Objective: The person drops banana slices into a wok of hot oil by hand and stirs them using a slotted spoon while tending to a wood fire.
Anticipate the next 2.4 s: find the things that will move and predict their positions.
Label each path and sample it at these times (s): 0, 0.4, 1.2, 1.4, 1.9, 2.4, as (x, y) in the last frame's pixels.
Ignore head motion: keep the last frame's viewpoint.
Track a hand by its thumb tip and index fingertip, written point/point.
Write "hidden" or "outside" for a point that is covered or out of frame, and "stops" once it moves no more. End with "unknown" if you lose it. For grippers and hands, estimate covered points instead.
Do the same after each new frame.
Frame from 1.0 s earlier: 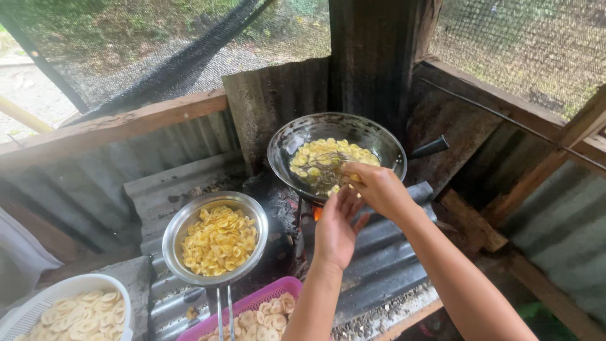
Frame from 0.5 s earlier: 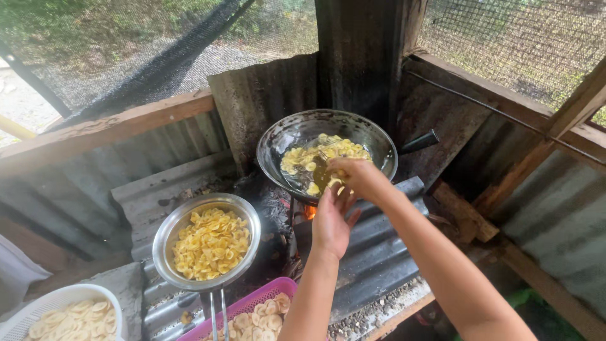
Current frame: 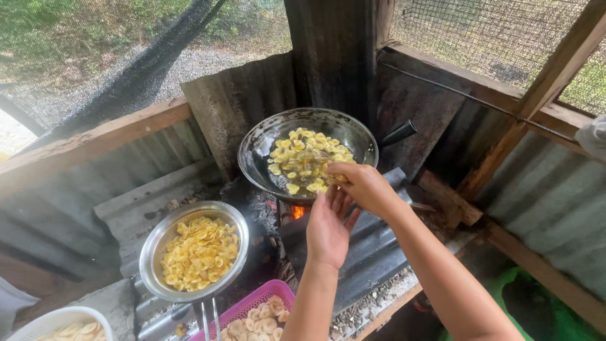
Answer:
wire slotted spoon with yellow wooden handle: (324, 167) (319, 178) (335, 185) (342, 172) (354, 164) (354, 152)
left hand: (320, 193)/(337, 179) (313, 204)/(334, 189) (334, 216)/(356, 205) (352, 217)/(371, 208) (363, 215)/(386, 208) (352, 204)/(370, 197)
right hand: (333, 183)/(326, 170) (331, 194)/(323, 179) (362, 212)/(350, 192) (361, 195)/(351, 180) (370, 182)/(362, 167) (367, 150)/(369, 144)

